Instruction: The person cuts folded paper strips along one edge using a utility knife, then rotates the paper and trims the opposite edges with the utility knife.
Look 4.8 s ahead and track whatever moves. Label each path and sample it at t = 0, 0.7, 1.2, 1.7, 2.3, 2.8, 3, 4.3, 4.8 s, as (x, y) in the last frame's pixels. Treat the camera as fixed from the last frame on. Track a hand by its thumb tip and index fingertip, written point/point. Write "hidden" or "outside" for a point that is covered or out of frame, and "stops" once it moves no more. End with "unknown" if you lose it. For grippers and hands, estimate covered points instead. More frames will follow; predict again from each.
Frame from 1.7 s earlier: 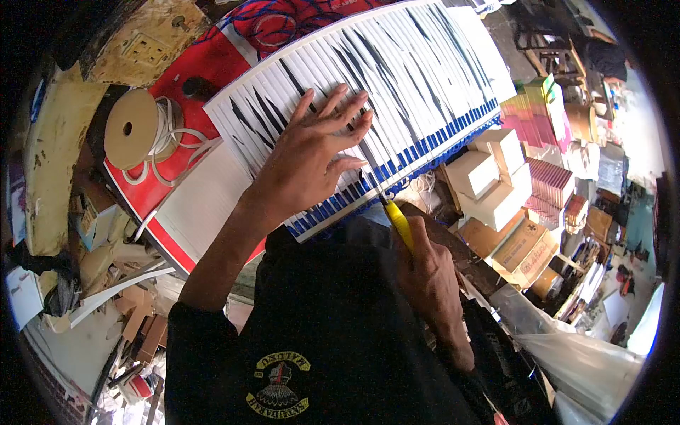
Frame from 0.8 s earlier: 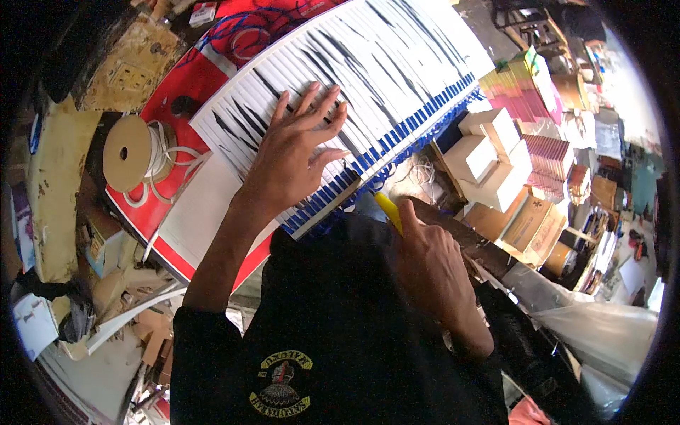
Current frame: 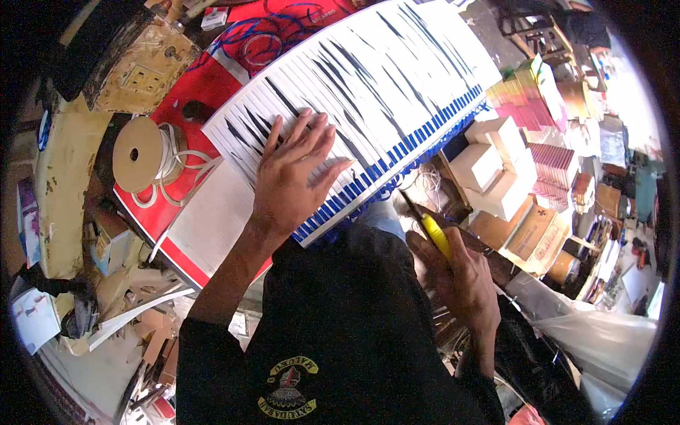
yellow utility knife: (435, 233) (385, 218) (388, 221) (392, 230) (382, 221) (392, 236) (392, 234) (420, 251) (378, 229)
left hand: (340, 167)/(331, 129) (337, 165)/(334, 129) (336, 165)/(332, 131) (334, 167)/(334, 129) (334, 168)/(335, 129) (335, 168)/(333, 129) (336, 167)/(332, 130) (332, 166)/(332, 128) (325, 174)/(334, 132)
right hand: (431, 253)/(437, 241) (388, 237)/(393, 220) (397, 246)/(402, 234) (393, 250)/(399, 237) (382, 236)/(389, 226) (392, 249)/(398, 238) (394, 248)/(398, 238) (420, 268)/(425, 259) (379, 259)/(387, 222)

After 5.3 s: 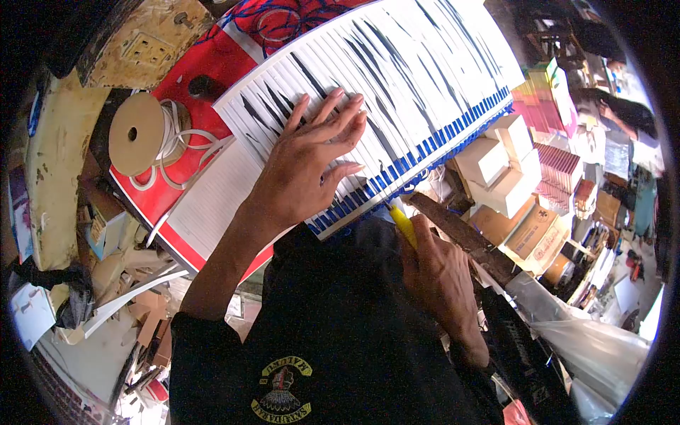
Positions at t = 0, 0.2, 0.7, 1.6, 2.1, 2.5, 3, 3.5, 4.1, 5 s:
yellow utility knife: (403, 223) (402, 223) (401, 227) (395, 227) (393, 227) (410, 245) (389, 232) (385, 228) (383, 237) (382, 237)
right hand: (406, 254)/(414, 221) (404, 252)/(415, 226) (408, 255)/(416, 235) (392, 254)/(402, 225) (397, 250)/(405, 235) (408, 261)/(415, 248) (385, 252)/(396, 236) (391, 251)/(398, 238) (381, 254)/(391, 245) (380, 254)/(390, 242)

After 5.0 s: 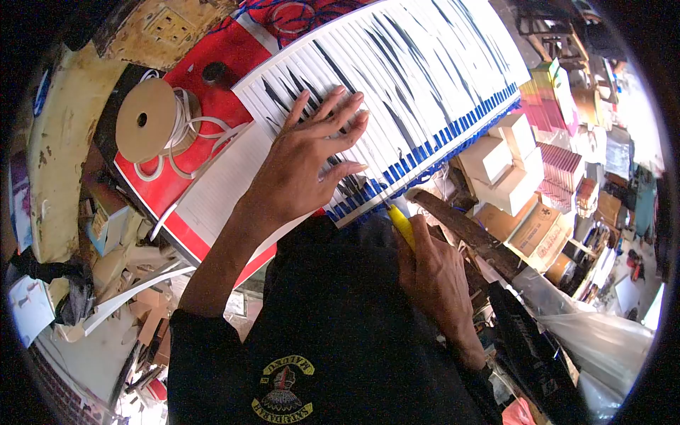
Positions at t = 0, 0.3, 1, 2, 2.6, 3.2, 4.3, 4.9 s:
yellow utility knife: (402, 224) (402, 224) (407, 232) (402, 230) (444, 245) (447, 244) (395, 239) (389, 232)
left hand: (357, 165)/(369, 119) (358, 166)/(369, 118) (357, 165)/(368, 117) (357, 163)/(364, 119) (379, 180)/(382, 114) (381, 187)/(383, 178) (342, 189)/(352, 149) (354, 185)/(353, 148)
right hand: (399, 241)/(409, 229) (400, 242)/(411, 233) (403, 247)/(413, 233) (407, 253)/(415, 238) (440, 262)/(452, 250) (443, 257)/(454, 251) (390, 252)/(401, 241) (389, 249)/(401, 242)

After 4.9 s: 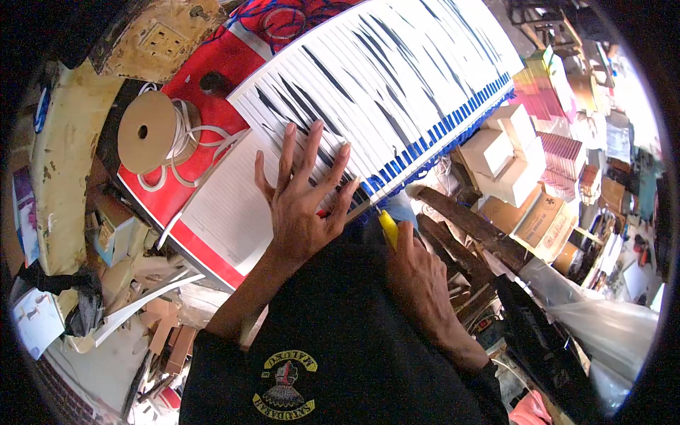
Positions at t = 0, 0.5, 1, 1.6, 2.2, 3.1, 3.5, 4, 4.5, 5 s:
yellow utility knife: (390, 228) (413, 246) (391, 238) (386, 235) (389, 242) (384, 244) (387, 252) (413, 257) (410, 244) (378, 245)
right hand: (391, 246)/(403, 238) (408, 258)/(422, 256) (388, 252)/(400, 247) (387, 248)/(399, 244) (381, 254)/(396, 248) (385, 261)/(395, 254) (390, 266)/(400, 260) (411, 270)/(425, 264) (400, 255)/(413, 250) (370, 256)/(386, 253)

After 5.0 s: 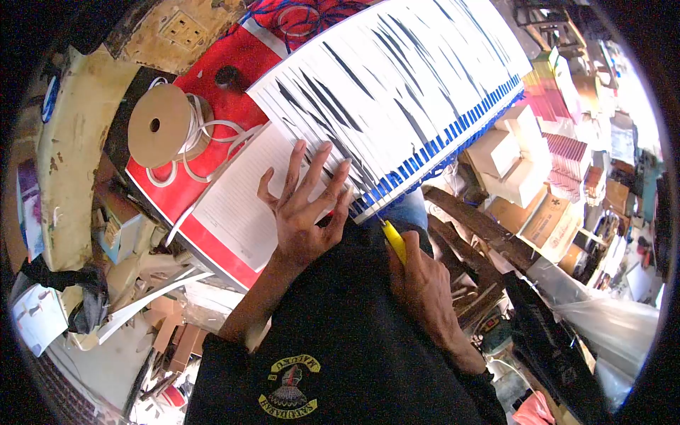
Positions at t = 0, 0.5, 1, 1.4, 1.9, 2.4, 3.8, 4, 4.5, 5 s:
yellow utility knife: (395, 241) (395, 241) (404, 255) (391, 243) (392, 244) (389, 246) (387, 243) (389, 245) (389, 253) (384, 250)
right hand: (388, 252)/(403, 249) (391, 253)/(405, 248) (397, 269)/(411, 261) (384, 255)/(398, 247) (383, 256)/(399, 249) (382, 257)/(399, 255) (383, 256)/(398, 252) (385, 258)/(399, 253) (383, 265)/(398, 259) (379, 263)/(395, 261)

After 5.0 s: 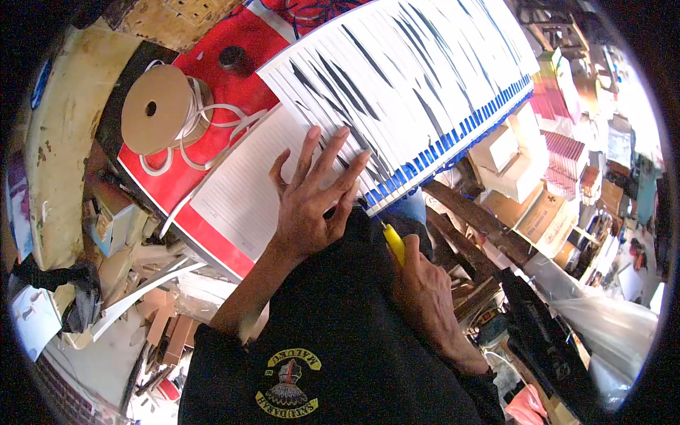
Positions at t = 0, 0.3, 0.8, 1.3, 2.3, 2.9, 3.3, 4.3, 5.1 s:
yellow utility knife: (394, 243) (392, 239) (396, 238) (547, 219) hidden hidden hidden hidden hidden
left hand: (353, 186)/(366, 154) (353, 186)/(365, 154) (353, 186)/(361, 150) (440, 177)/(425, 117) (514, 48)/(502, 20) (507, 58)/(500, 38) (511, 58)/(509, 35) (509, 62)/(505, 45) (506, 65)/(507, 47)
right hand: (390, 257)/(405, 255) (394, 259)/(403, 247) (395, 252)/(409, 246) (523, 263)/(526, 232) unknown

